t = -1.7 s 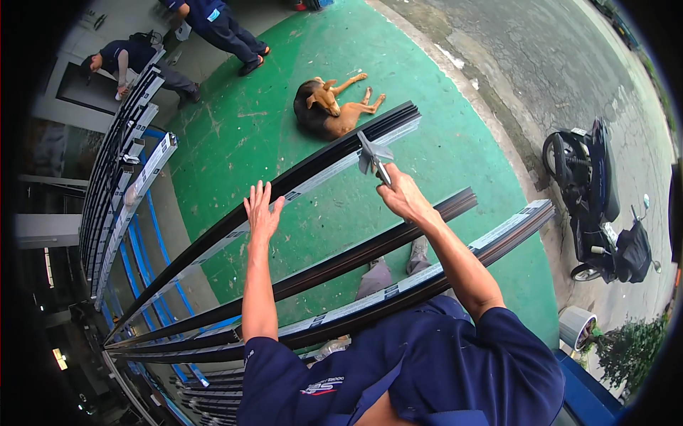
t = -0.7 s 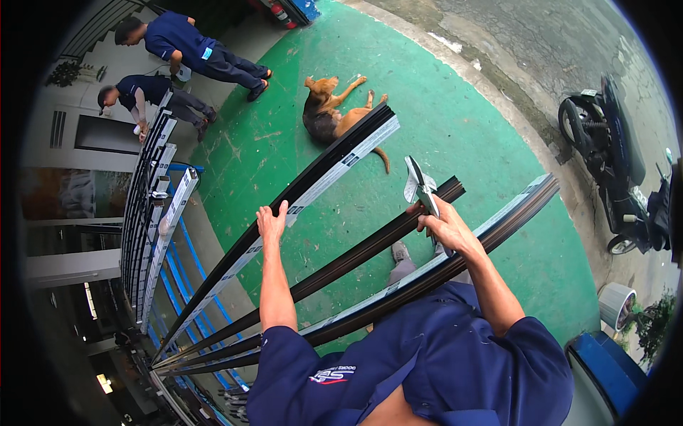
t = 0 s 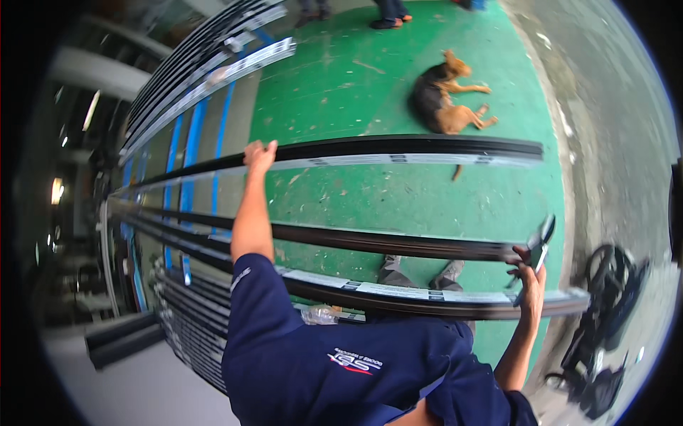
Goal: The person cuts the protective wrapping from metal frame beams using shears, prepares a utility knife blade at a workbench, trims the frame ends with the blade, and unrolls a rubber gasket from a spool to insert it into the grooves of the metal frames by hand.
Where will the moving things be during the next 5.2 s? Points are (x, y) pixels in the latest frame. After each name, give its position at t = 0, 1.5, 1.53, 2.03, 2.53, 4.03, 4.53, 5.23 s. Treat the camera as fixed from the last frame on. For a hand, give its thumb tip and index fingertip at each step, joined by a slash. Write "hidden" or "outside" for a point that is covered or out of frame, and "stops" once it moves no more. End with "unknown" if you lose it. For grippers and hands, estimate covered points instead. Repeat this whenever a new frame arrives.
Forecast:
grey metal shears: (537, 249) (458, 245) (451, 242) (267, 268) (193, 242) (177, 258) (176, 251) (135, 242)
left hand: (270, 146)/(252, 145) (337, 264)/(338, 244) (336, 275)/(337, 256) (273, 333)/(270, 322) (236, 318)/(235, 310) (158, 306)/(162, 307) (181, 320)/(183, 321) (136, 273)/(137, 272)
right hand: (522, 265)/(519, 247) (450, 265)/(446, 251) (444, 263)/(439, 249) (267, 276)/(267, 269) (191, 245)/(195, 244) (176, 261)/(180, 259) (176, 254)/(177, 255) (135, 246)/(136, 245)

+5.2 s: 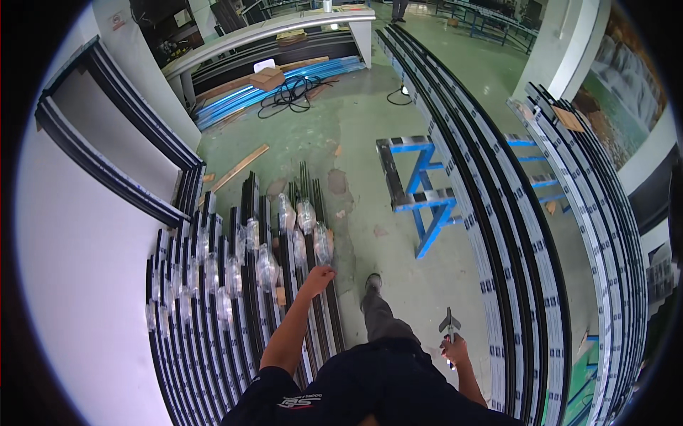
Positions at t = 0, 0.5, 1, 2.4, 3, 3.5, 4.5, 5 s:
grey metal shears: (450, 328) (413, 155) (377, 107) (387, 24) (383, 18) (379, 19) (365, 18) (351, 6)
left hand: (329, 277)/(331, 277) (289, 284)/(289, 291) (292, 121)/(294, 123) (322, 45)/(322, 47) (379, 27)/(382, 29) (393, 29)/(395, 32) stops
right hand: (444, 342)/(445, 340) (412, 174)/(412, 175) (375, 121)/(377, 122) (383, 29)/(386, 31) (380, 20)/(381, 23) (376, 21)/(375, 24) (367, 22)/(366, 26) (353, 12)/(349, 12)

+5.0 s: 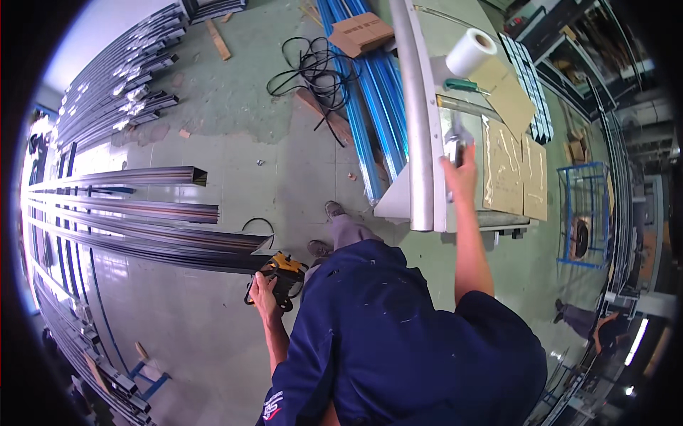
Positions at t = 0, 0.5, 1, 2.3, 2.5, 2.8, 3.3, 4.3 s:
grey metal shears: (458, 142) (502, 151) stops
red blade case: (469, 160) (469, 160) (469, 160) (468, 162) (462, 172) (466, 174) (468, 172) (469, 168)
small red case cap: (464, 173) (464, 173) (464, 173) (463, 149) (470, 160) (480, 179) (482, 172) (478, 162)
left hand: (257, 272)/(267, 268) (287, 279)/(293, 281) (323, 267)/(322, 268) (424, 190)/(419, 170) (450, 178)/(456, 150) (455, 184)/(454, 171) (461, 180)/(457, 171) (470, 179)/(459, 175)
right hand: (444, 159)/(455, 148) (493, 159)/(507, 158) (487, 162)/(504, 157) (468, 177)/(469, 169) (465, 183)/(465, 173) (467, 186)/(468, 176) (477, 181)/(477, 170) (482, 168)/(472, 163)

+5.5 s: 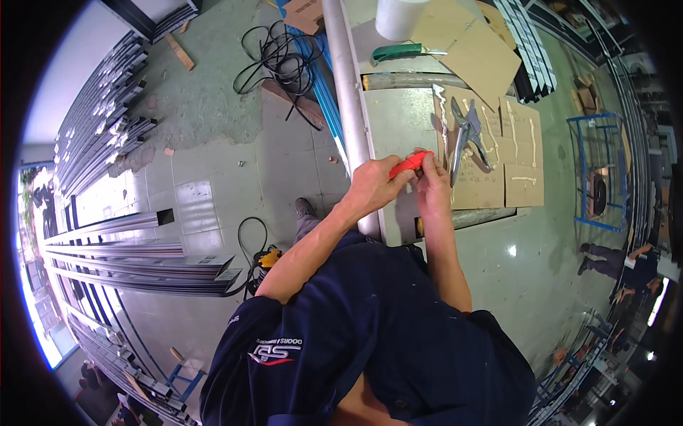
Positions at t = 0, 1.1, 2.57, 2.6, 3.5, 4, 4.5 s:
small red case cap: (419, 159) (402, 149) (410, 146) (410, 147) (416, 120) stops
left hand: (409, 174)/(400, 168) (388, 159)/(390, 182) (398, 157)/(404, 168) (400, 160)/(406, 170) (397, 165)/(398, 174) (399, 171)/(397, 180) (398, 174)/(397, 180)
right hand: (430, 155)/(417, 150) (412, 158)/(410, 145) (422, 146)/(410, 141) (419, 145)/(406, 141) (416, 157)/(415, 148) (420, 156)/(411, 154) (419, 159)/(412, 159)

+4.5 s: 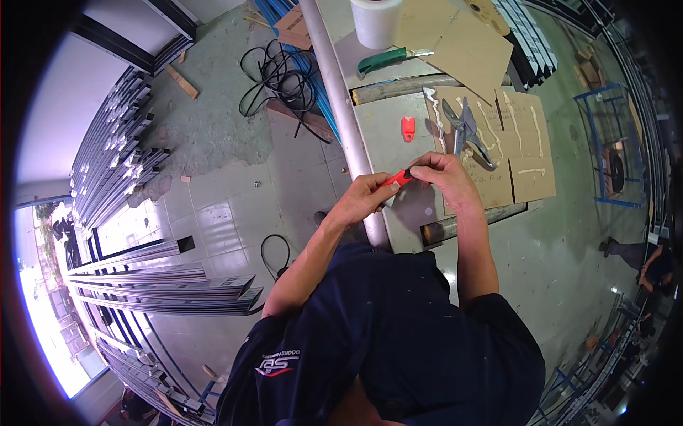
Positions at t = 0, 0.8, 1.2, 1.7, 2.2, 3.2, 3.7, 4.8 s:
red blade case: (397, 180) (394, 177) (397, 179) (392, 178) (374, 158) (375, 165) (377, 162) (384, 165)
small red case cap: (408, 129) (408, 129) (408, 129) (408, 129) (407, 124) (381, 156) (393, 146) (397, 156)
spare steel knife blade: (410, 171) (410, 164) (414, 168) (433, 130) hidden hidden hidden hidden
left hand: (397, 185)/(399, 190) (397, 183)/(402, 185) (400, 185)/(408, 179) (391, 188)/(399, 179) (379, 171)/(384, 162) (380, 176)/(383, 171) (383, 173)/(384, 168) (383, 180)/(377, 174)
right hand: (417, 168)/(411, 168) (418, 164)/(418, 163) (429, 164)/(429, 157) (436, 111)/(436, 102) (406, 130)/(411, 121) (397, 138)/(398, 139) (397, 143)/(398, 137) (389, 145)/(400, 157)

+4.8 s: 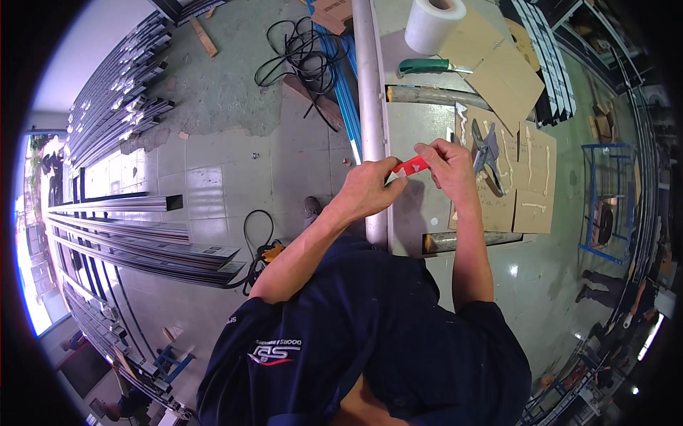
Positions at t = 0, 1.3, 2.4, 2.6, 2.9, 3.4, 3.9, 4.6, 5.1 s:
red blade case: (406, 167) (424, 143) stops
small red case cap: (422, 162) (445, 132) stops
spare steel knife blade: hidden (454, 152) (468, 152) (479, 149) hidden hidden hidden (446, 161) (443, 161)
green utility knife: (427, 66) (427, 66) (467, 133) (471, 129) (468, 121) (458, 119) (438, 110) (427, 80) (423, 75)
left hand: (402, 182)/(395, 174) (427, 110)/(432, 92) (461, 135)/(475, 126) (465, 131)/(480, 126) (463, 122)/(475, 120) (457, 116)/(464, 117) (437, 110)/(441, 107) (426, 79)/(423, 72) (361, 143)/(361, 131)
right hand: (417, 149)/(422, 164) (454, 181)/(453, 171) (468, 152)/(483, 142) (481, 158)/(485, 149) (506, 194)/(503, 193) (494, 214)/(495, 212) (475, 187)/(475, 185) (438, 170)/(445, 170) (428, 185)/(434, 190)

